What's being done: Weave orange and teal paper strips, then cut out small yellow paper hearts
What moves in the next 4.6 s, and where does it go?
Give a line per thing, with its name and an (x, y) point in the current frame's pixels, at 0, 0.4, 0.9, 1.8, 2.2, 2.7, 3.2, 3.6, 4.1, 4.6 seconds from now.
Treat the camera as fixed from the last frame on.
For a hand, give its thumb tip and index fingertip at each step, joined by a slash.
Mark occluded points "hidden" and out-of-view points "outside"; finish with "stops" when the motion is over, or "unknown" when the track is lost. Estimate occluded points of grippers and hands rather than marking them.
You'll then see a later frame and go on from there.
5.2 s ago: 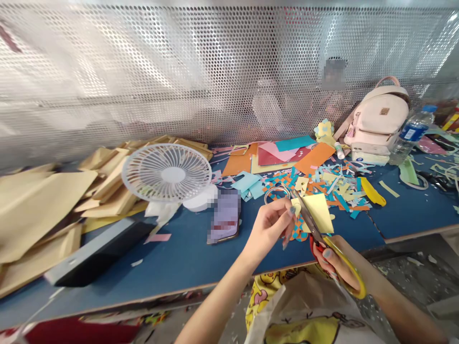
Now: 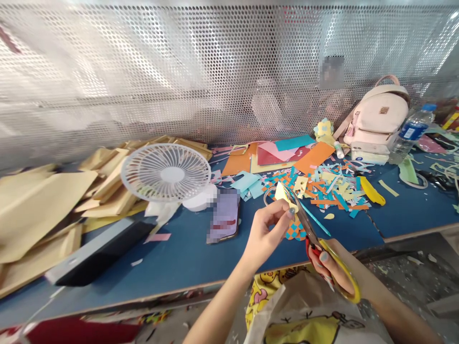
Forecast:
scissors with red and yellow handles: (314, 239) (312, 237) (318, 229) (346, 181) stops
pale yellow paper sheet with cutouts: (283, 196) (282, 192) (286, 188) (296, 203) stops
small yellow paper heart: (293, 207) (291, 207) (299, 203) (261, 235) (270, 237) (280, 239) (284, 228) stops
left hand: (296, 209)/(286, 225) (294, 208)/(281, 226) (303, 204)/(286, 218) (259, 240)/(259, 254) (282, 250)/(285, 267) (274, 244)/(278, 257) (280, 232)/(285, 228) (278, 233)/(285, 230) stops
right hand: (318, 253)/(320, 269) (315, 251)/(321, 266) (318, 238)/(325, 257) (355, 186)/(350, 180) (298, 244)/(293, 234) (281, 235)/(279, 243) (288, 227)/(288, 225) (287, 228)/(287, 228) (288, 227)/(285, 228) (287, 228)/(284, 231)

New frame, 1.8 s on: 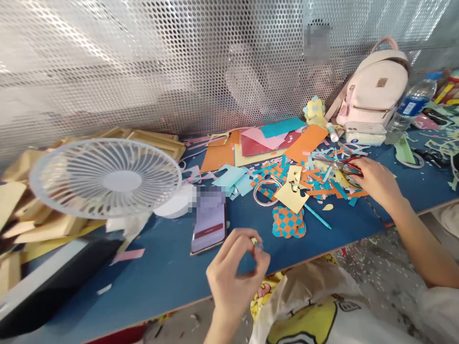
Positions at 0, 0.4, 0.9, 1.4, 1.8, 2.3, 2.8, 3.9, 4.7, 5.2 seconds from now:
small yellow paper heart: (255, 241) (265, 241) (277, 240) (281, 229) (280, 230) (279, 229) (277, 230) (277, 233) stops
left hand: (253, 246)/(254, 264) (280, 252)/(285, 272) (271, 247)/(277, 260) (276, 233)/(282, 228) (274, 234)/(282, 231) (273, 234)/(281, 230) (271, 233)/(278, 229) (275, 235)/(279, 232) stops
right hand: (353, 172)/(348, 165) (298, 245)/(292, 234) (277, 236)/(276, 245) (285, 227)/(285, 224) (284, 228)/(284, 228) (285, 226)/(282, 228) (284, 227)/(281, 232) (283, 228)/(281, 232) stops

